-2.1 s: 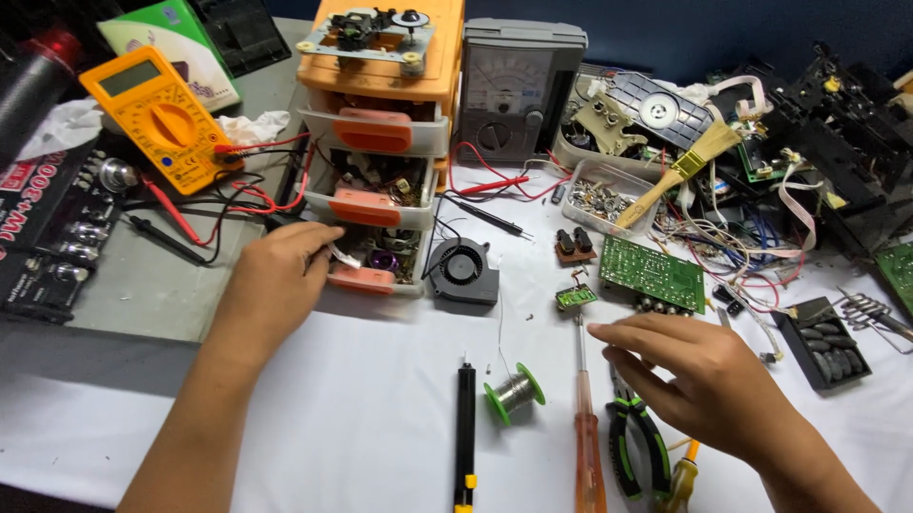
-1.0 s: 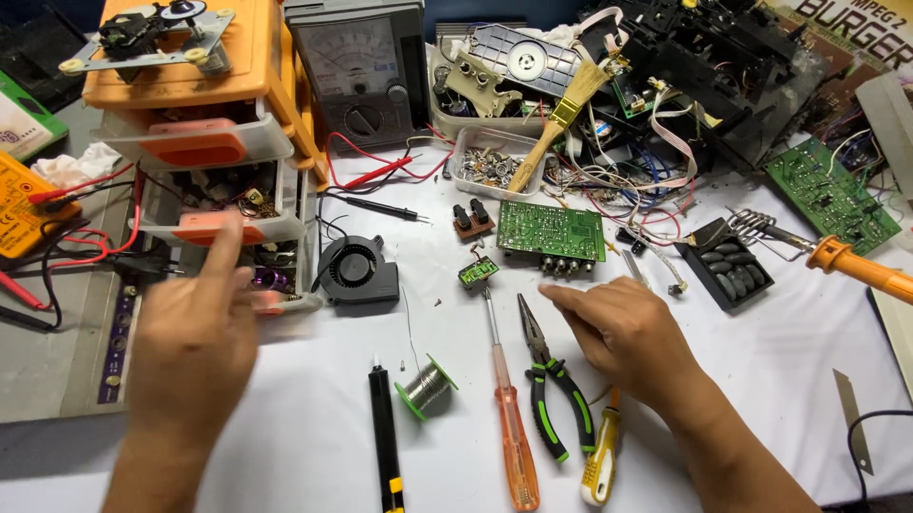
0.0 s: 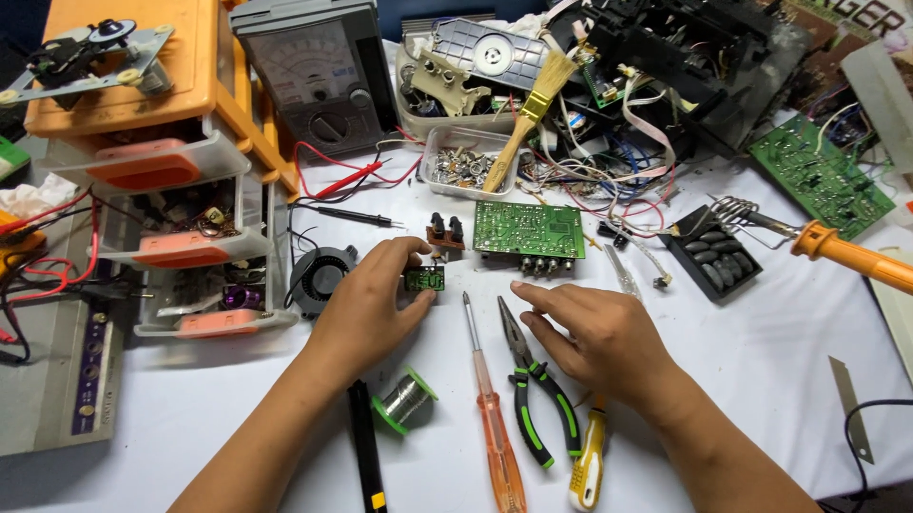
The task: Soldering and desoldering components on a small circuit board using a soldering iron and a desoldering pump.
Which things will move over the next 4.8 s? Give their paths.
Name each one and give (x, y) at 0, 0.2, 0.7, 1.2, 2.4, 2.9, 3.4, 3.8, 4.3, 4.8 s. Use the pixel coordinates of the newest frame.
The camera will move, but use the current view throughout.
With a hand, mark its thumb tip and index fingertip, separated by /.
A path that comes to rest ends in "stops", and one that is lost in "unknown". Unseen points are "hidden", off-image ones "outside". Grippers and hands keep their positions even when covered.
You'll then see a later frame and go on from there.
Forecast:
small green circuit board: (424, 279) (434, 282) (438, 277) (444, 269) (401, 223) (408, 226) (429, 249) stops
orange soldering iron: (836, 249) (836, 249) (836, 249) (836, 249) hidden (773, 223) (586, 291) (566, 282) stops
brown board with two black connectors: (445, 234) (449, 235) (451, 233) (453, 226) (423, 214) (426, 212) (431, 219) (434, 219) stops
left hand: (426, 296)/(426, 247) (433, 299)/(434, 253) (429, 294)/(431, 261) (435, 283)/(441, 244) (393, 239)/(389, 213) (402, 246)/(396, 220) (421, 268)/(417, 235) stops
right hand: (532, 313)/(515, 290) (526, 306)/(513, 294) (671, 278)/(653, 281) (829, 316)/(879, 307) unknown

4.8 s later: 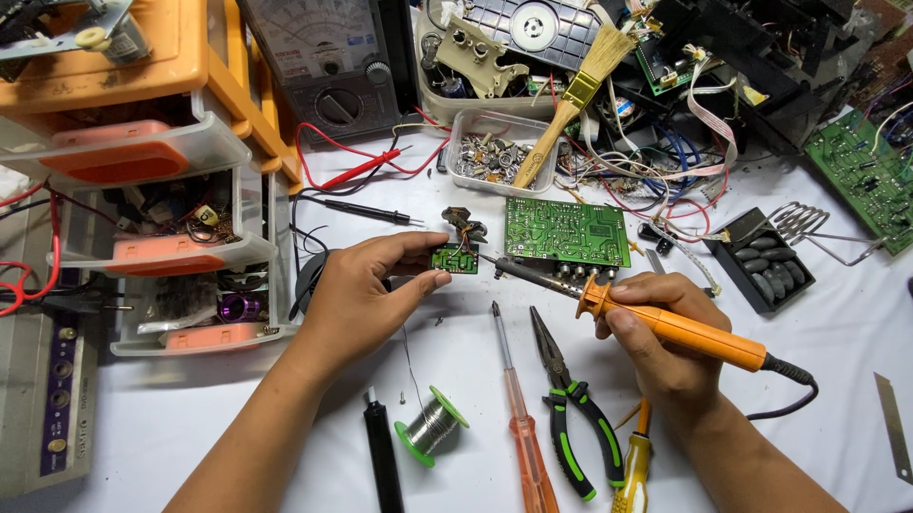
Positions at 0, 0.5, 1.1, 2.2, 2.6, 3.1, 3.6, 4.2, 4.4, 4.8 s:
orange soldering iron: (635, 313) (635, 317) (634, 311) (632, 301) (650, 299) (629, 329) (612, 340) (606, 351) stops
right hand: (616, 315)/(619, 298) (618, 317)/(620, 301) (620, 311)/(616, 300) (623, 300)/(611, 287) (641, 295)/(626, 287) (606, 327)/(610, 314) (583, 340)/(589, 327) (572, 346)/(576, 338) stops

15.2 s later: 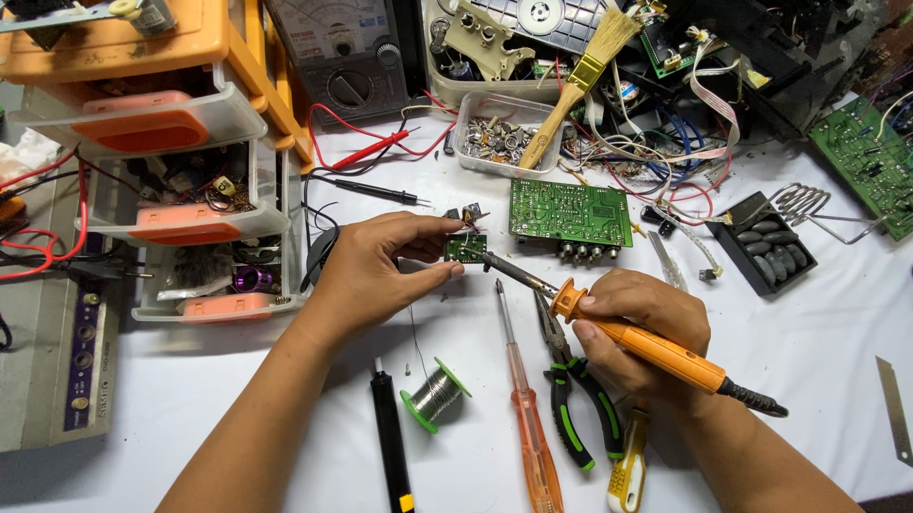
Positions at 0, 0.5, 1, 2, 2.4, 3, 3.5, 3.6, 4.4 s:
small green circuit board: (465, 248) (466, 250) (463, 244) (478, 320) (474, 322) (479, 313) (479, 309) (478, 313) (520, 315)
orange soldering iron: (606, 321) (608, 323) (681, 299) (763, 257) (751, 267) (749, 266) (755, 268) stops
brown board with two black connectors: (466, 217) (476, 221) (479, 243) stops
left hand: (456, 270)/(457, 222) (454, 269)/(457, 219) (455, 264)/(454, 227) (465, 338)/(464, 305) (464, 347)/(467, 304) (464, 336)/(464, 301) (466, 321)/(439, 309) (463, 318)/(446, 309) (499, 322)/(506, 296)
right hand: (578, 321)/(582, 308) (580, 321)/(584, 311) (664, 292)/(673, 281) (763, 243)/(768, 235) (742, 252)/(744, 244) (743, 253)/(746, 243) (750, 256)/(754, 246) stops

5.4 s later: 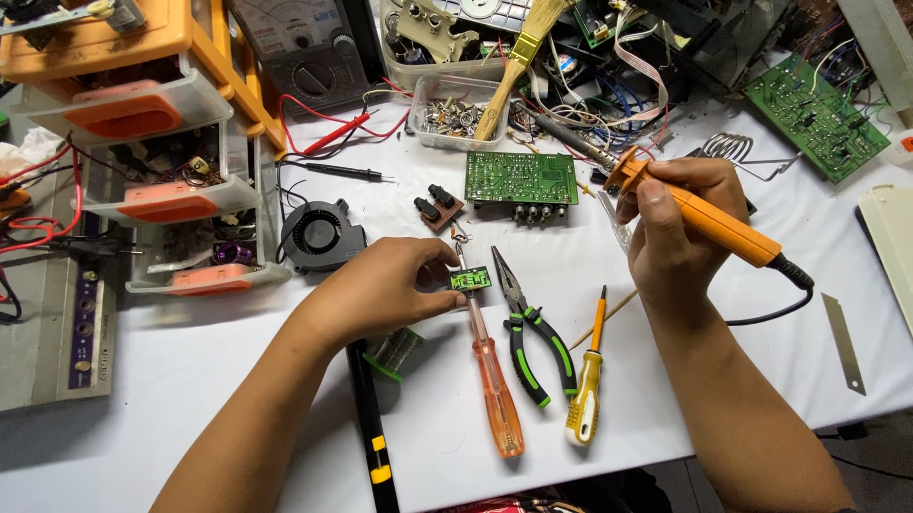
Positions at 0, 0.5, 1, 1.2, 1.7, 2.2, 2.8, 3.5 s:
small green circuit board: (469, 278) (515, 318) (523, 336) (521, 330) (508, 301) (507, 295) (478, 282) (459, 274)
green and black needle-nose pliers: (524, 318) (524, 318) (524, 318) (528, 319) (514, 298) (510, 290) (480, 281) (462, 273)
screwdriver with translucent orange handle: (484, 348) (484, 348) (484, 348) (484, 348) (485, 358) (482, 361) (449, 365) (448, 371)
left hand: (462, 302)/(457, 269) (496, 335)/(501, 306) (504, 348)/(506, 321) (503, 343)/(506, 315) (497, 317)/(494, 285) (507, 315)/(491, 279) (469, 299)/(447, 272) (434, 244)/(443, 228)

